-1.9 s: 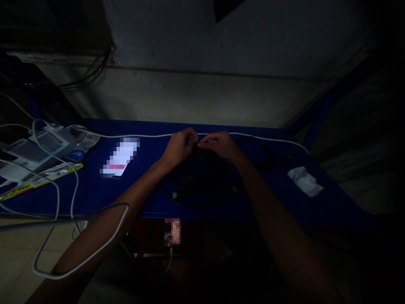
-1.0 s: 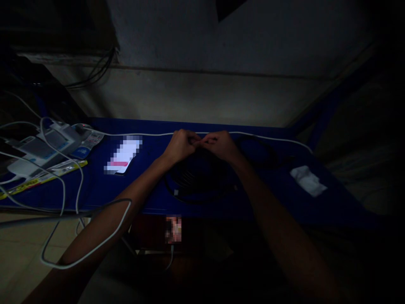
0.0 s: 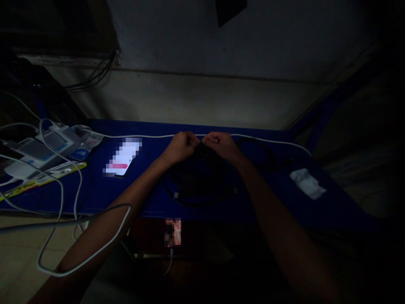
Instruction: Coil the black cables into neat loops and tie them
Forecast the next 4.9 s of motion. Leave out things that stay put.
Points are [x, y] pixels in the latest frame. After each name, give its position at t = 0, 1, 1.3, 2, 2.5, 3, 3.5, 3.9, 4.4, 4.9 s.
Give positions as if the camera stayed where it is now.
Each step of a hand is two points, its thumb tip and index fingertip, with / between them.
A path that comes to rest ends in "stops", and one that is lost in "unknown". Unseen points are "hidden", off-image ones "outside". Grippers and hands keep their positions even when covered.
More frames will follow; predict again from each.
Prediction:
thin black twist tie: [201, 141] [200, 141] [200, 142] [198, 146] [199, 142] [206, 137] [255, 132] [252, 139] [252, 137] hidden
left hand: [198, 142]/[198, 145] [198, 145]/[199, 142] [198, 145]/[198, 141] [197, 151]/[197, 149] [194, 146]/[198, 144] [207, 139]/[207, 137] [257, 134]/[255, 134] [253, 142]/[252, 142] [244, 140]/[248, 139] [239, 161]/[241, 159]
right hand: [203, 142]/[203, 144] [197, 143]/[203, 141] [197, 143]/[201, 147] [195, 145]/[202, 147] [198, 143]/[198, 146] [205, 137]/[206, 141] [258, 132]/[257, 138] [255, 138]/[253, 141] [255, 140]/[254, 141] [268, 133]/[267, 130]

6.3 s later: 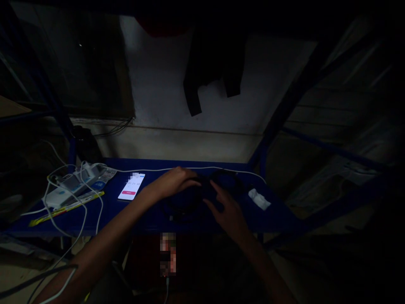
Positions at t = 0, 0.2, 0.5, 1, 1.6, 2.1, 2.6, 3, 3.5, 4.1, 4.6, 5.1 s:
large coiled black cable: [187, 193] [208, 144] [216, 142] [181, 209] [184, 199] [185, 195] [183, 197] [184, 198] [186, 201] [186, 198] stops
left hand: [201, 185]/[198, 185] [222, 152]/[212, 154] [238, 158]/[223, 159] [194, 213]/[189, 216] [185, 208]/[191, 204] [174, 194]/[180, 180] [182, 179]/[180, 184] [187, 177]/[188, 177] [185, 174]/[187, 173] [184, 174]/[187, 172] [184, 172]/[185, 173] [183, 172]/[182, 171]
right hand: [207, 199]/[213, 181] [210, 184]/[225, 171] [201, 186]/[196, 191] [171, 224]/[170, 224] [199, 189]/[195, 198] [202, 189]/[203, 200] [196, 189]/[198, 198] [202, 179]/[202, 186] [186, 166]/[183, 165] [185, 168]/[186, 163] [185, 170]/[187, 169] [187, 169]/[187, 169]

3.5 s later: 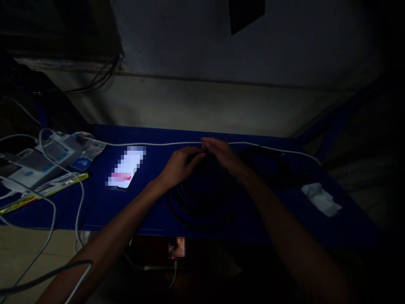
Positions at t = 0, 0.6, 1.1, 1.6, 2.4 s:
left hand: [205, 156]/[208, 153] [203, 156]/[208, 152] [204, 152]/[205, 153] [202, 151]/[200, 150] [200, 151]/[203, 151]
right hand: [205, 141]/[200, 139] [207, 146]/[207, 137] [205, 148]/[209, 147] [207, 147]/[208, 147] [205, 150]/[206, 149]

